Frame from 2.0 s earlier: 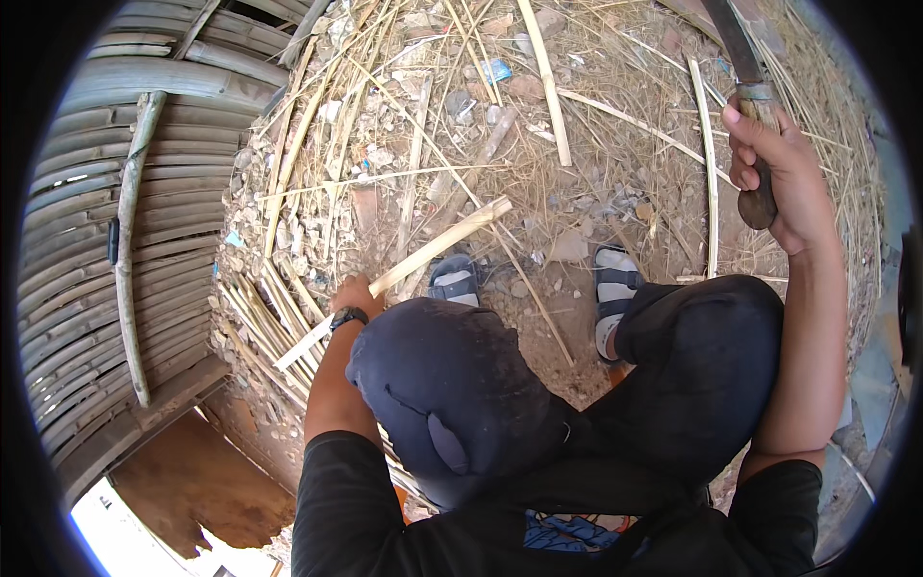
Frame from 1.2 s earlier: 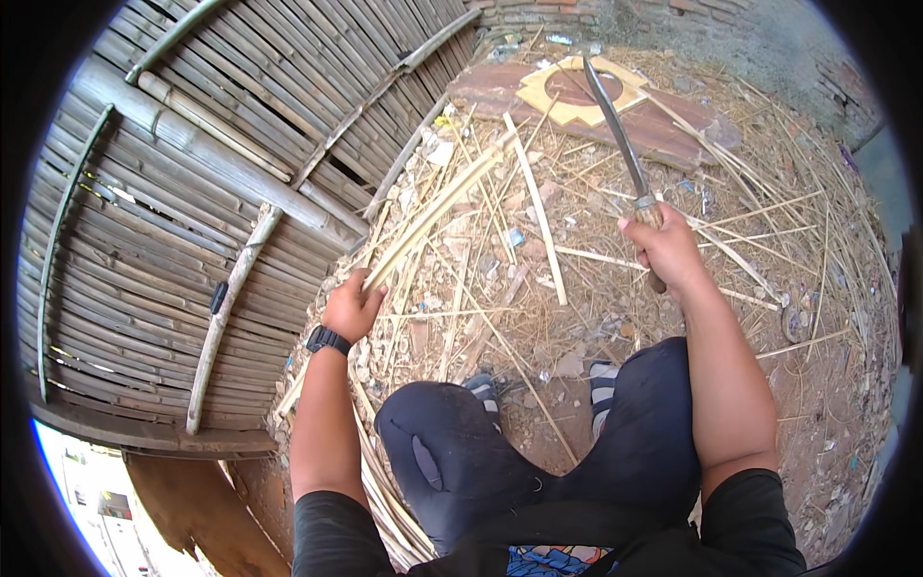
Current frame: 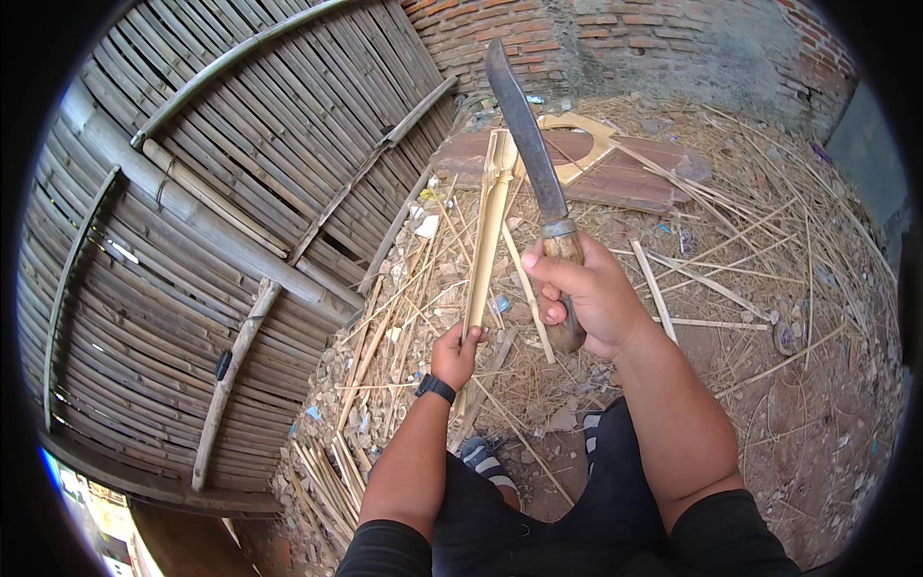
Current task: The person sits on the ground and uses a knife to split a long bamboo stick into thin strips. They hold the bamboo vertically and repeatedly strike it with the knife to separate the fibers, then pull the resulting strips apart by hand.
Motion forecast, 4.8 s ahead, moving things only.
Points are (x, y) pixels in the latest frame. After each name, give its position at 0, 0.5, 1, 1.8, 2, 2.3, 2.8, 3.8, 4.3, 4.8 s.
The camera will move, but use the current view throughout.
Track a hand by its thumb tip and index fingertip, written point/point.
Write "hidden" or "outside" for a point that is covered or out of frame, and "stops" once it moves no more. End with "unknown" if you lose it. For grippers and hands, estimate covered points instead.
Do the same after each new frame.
machete knife with wooden handle: (545, 188) (530, 201) (521, 203) (493, 223) (491, 218) (495, 209) (484, 222) (481, 218) (468, 235) (458, 222)
wide half-round bamboo piece: (482, 274) (477, 275) (473, 273) (451, 279) (452, 280) (455, 281) (440, 280) (440, 294) (432, 304) (413, 318)
left hand: (477, 329)/(481, 331) (476, 330)/(477, 334) (471, 316)/(456, 301) (456, 308)/(445, 301) (456, 308)/(443, 300) (459, 311)/(444, 302) (450, 311)/(437, 305) (420, 291)/(397, 277) (356, 194)/(341, 177) (381, 382)/(385, 367)
right hand: (528, 260)/(535, 254) (517, 276)/(527, 273) (515, 281)/(525, 274) (499, 308)/(510, 303) (501, 307)/(512, 295) (519, 292)/(537, 277) (503, 292)/(524, 272) (538, 304)/(546, 277) (512, 316)/(532, 291) (512, 296)/(511, 271)

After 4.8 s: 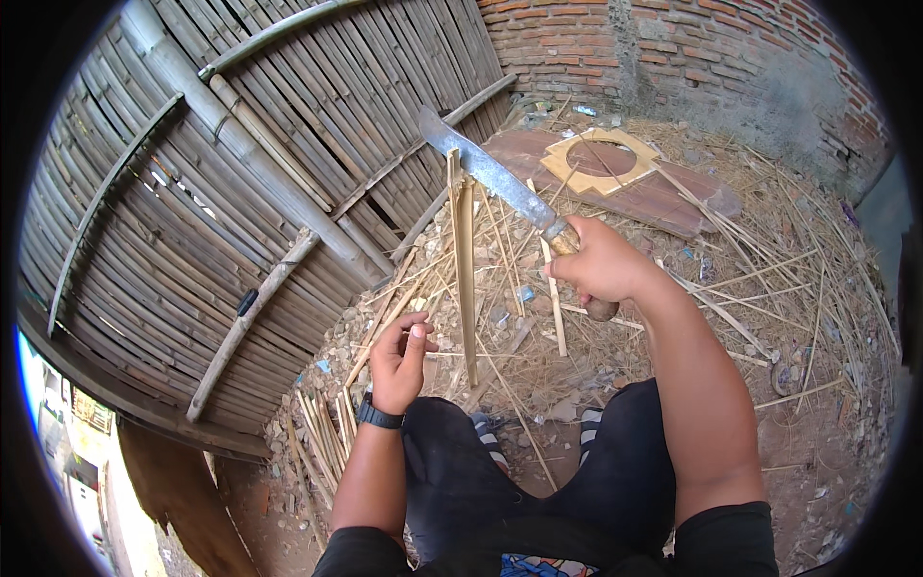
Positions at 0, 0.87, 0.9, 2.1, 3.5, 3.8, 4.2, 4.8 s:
machete knife with wooden handle: (519, 198) (577, 191) (578, 187) (509, 193) (430, 226) (423, 228) (420, 236) (512, 194)
wide half-round bamboo piece: (464, 271) (504, 264) (507, 264) (449, 279) (402, 296) (397, 296) (399, 285) (461, 254)
left hand: (421, 326)/(425, 315) (488, 294)/(485, 277) (490, 302)/(487, 286) (450, 160)/(437, 144) (369, 187)/(361, 183) (347, 199)/(331, 192) (417, 324)/(447, 306) (513, 307)/(495, 278)
right hand: (554, 268)/(555, 249) (602, 258)/(617, 231) (601, 258)/(619, 230) (571, 256)/(570, 228) (445, 270)/(484, 278) (435, 275)/(479, 271) (430, 311)/(466, 272) (532, 267)/(565, 243)

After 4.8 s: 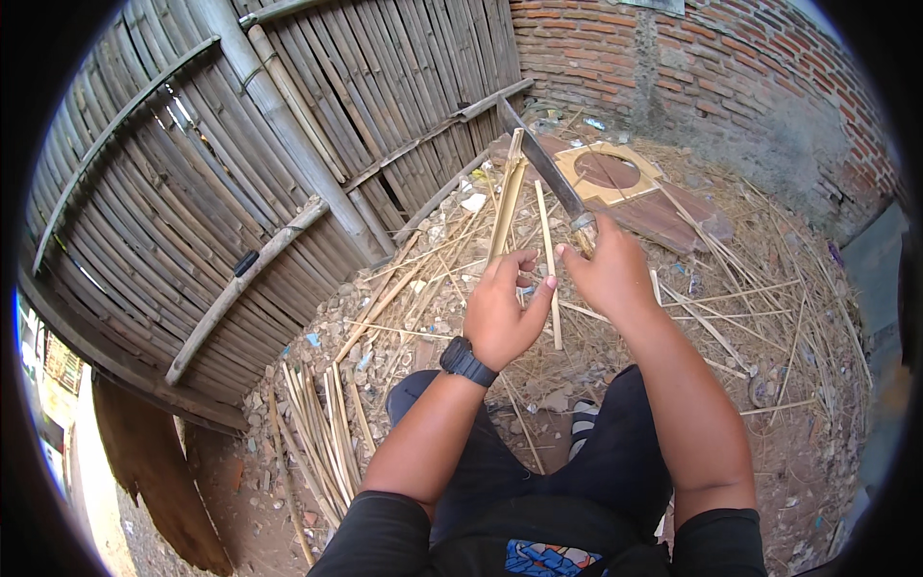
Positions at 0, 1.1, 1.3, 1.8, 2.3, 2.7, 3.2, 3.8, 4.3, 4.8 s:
machete knife with wooden handle: (557, 183) (555, 158) (559, 159) (435, 185) (354, 216) (305, 229) (305, 215) (316, 227) (334, 217) (350, 197)
wide half-round bamboo piece: (502, 231) (480, 246) (491, 242) (425, 227) (427, 268) (423, 282) (420, 276) stops
long flat bamboo slat: (656, 288) (656, 288) (656, 288) (656, 288) (656, 288) (665, 393) (661, 388) (670, 380) (716, 286) (787, 170)
left hand: (550, 283)/(534, 255) (563, 331)/(561, 323) (560, 273)/(569, 271) (404, 233)/(481, 249) (326, 287)/(326, 286) (273, 285)/(286, 307) (274, 281)/(288, 306) (289, 282)/(302, 304) (301, 263)/(293, 298) (323, 233)/(295, 272)
right hand: (567, 250)/(595, 233) (603, 208)/(600, 182) (600, 212)/(603, 193) (439, 257)/(499, 175) (467, 323)/(444, 257) (665, 422)/(672, 421) (661, 454)/(670, 449) (674, 446)/(680, 444) (741, 375)/(741, 378) (788, 252)/(773, 257)

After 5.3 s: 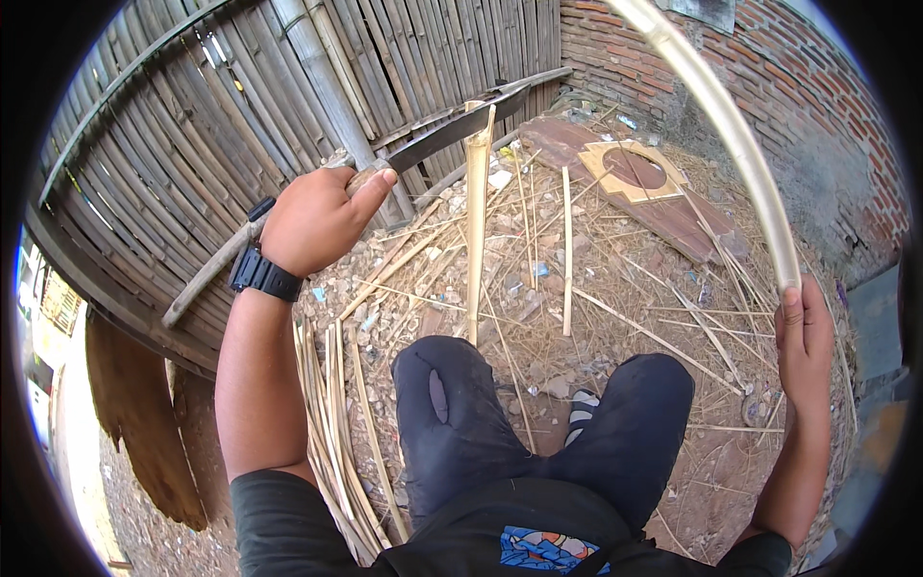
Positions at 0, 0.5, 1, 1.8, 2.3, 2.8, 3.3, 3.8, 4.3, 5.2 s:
machete knife with wooden handle: (418, 150) (414, 156) (413, 154) (420, 161) (419, 163) (415, 173) (426, 188) (428, 197) (423, 165) (502, 183)
wide half-round bamboo piece: (476, 231) (469, 230) (468, 229) (468, 229) (466, 233) (463, 236) (464, 237) (465, 237) (485, 199) (544, 226)
long flat bamboo slat: (750, 166) (655, 177) (643, 174) (634, 183) (814, 166) (827, 180) (625, 205) (616, 221) (666, 221) (748, 231)
left hand: (392, 175)/(346, 208) (393, 180)/(350, 216) (391, 183)/(346, 218) (403, 189)/(357, 223) (398, 196)/(356, 225) (394, 202)/(348, 233) (402, 221)/(360, 247) (409, 225)/(365, 250) (410, 192)/(373, 228) (485, 216)/(442, 240)
right hand: (791, 285)/(782, 304) (750, 308)/(756, 319) (746, 302)/(749, 315) (724, 318)/(734, 327) (796, 271)/(784, 280) (823, 271)/(808, 284) (721, 324)/(727, 339) (701, 341)/(712, 341) (737, 332)/(735, 351) (783, 339)/(770, 341)

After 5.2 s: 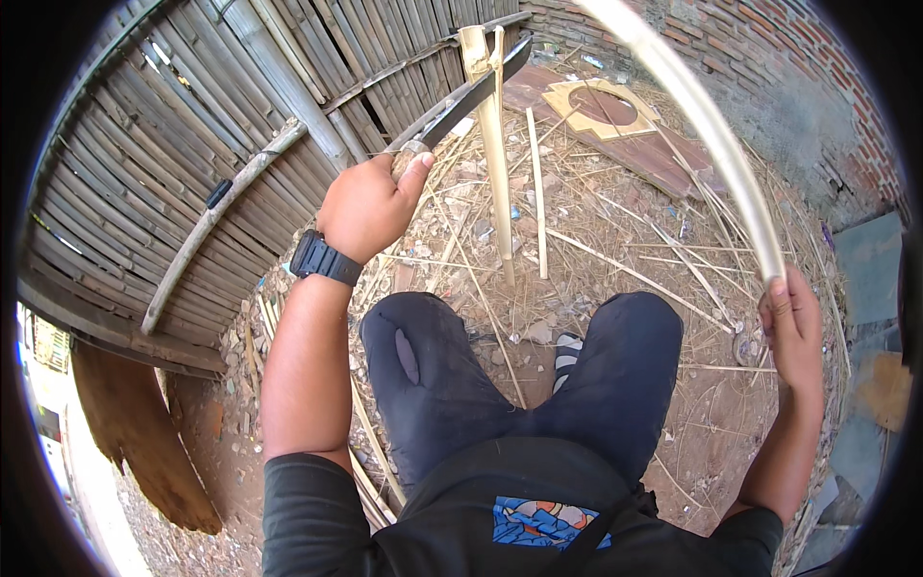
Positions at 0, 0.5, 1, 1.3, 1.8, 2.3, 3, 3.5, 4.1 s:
machete knife with wooden handle: (444, 121) (462, 130) (471, 126) (471, 137) (473, 134) stops
long flat bamboo slat: (728, 159) (649, 169) (868, 180) (646, 183) (856, 169) (722, 170) (754, 178) (670, 213) (692, 217)
left hand: (428, 159)/(388, 191) (444, 160)/(400, 190) (450, 161)/(403, 188) (457, 166)/(411, 192) (459, 167)/(414, 193) (461, 164)/(420, 189) (467, 162)/(425, 188) stops
right hand: (776, 275)/(761, 277) (732, 292)/(738, 295) (845, 250)/(828, 241) (720, 305)/(726, 308) (822, 252)/(807, 247) (774, 294)/(763, 312) (798, 327)/(787, 336) (753, 353)/(755, 359) (758, 343)/(757, 346)

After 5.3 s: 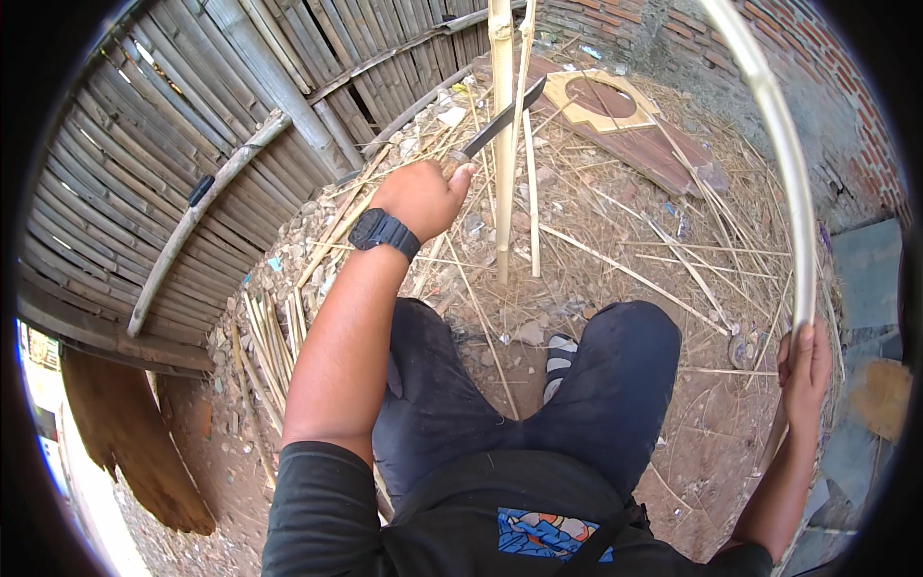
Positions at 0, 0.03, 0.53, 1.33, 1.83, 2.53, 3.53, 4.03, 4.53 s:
machete knife with wooden handle: (482, 140) (482, 139) (494, 142) (491, 154) (499, 176) (496, 205) (496, 198) (492, 219) (491, 220)
wide half-round bamboo piece: (503, 147) (502, 147) (516, 140) (509, 138) (520, 134) (515, 143) (506, 144) (503, 147) (498, 160)
long flat bamboo slat: (798, 195) (817, 189) (642, 96) (704, 74) (576, 162) (572, 192) (620, 185) (587, 246) (735, 189)
left hand: (472, 168)/(432, 193) (472, 168)/(432, 194) (477, 180)/(433, 203) (475, 190)/(441, 208) (489, 207)/(453, 223) (482, 233)/(455, 241) (487, 228)/(462, 240) (486, 240)/(461, 249) (482, 246)/(458, 260)
right hand: (808, 322)/(791, 322) (818, 311)/(801, 306) (670, 153)/(676, 166) (694, 79)/(693, 95) (618, 207)/(627, 208) (627, 247)/(637, 252) (674, 257)/(676, 270) (645, 310)/(652, 315) (723, 237)/(711, 244)

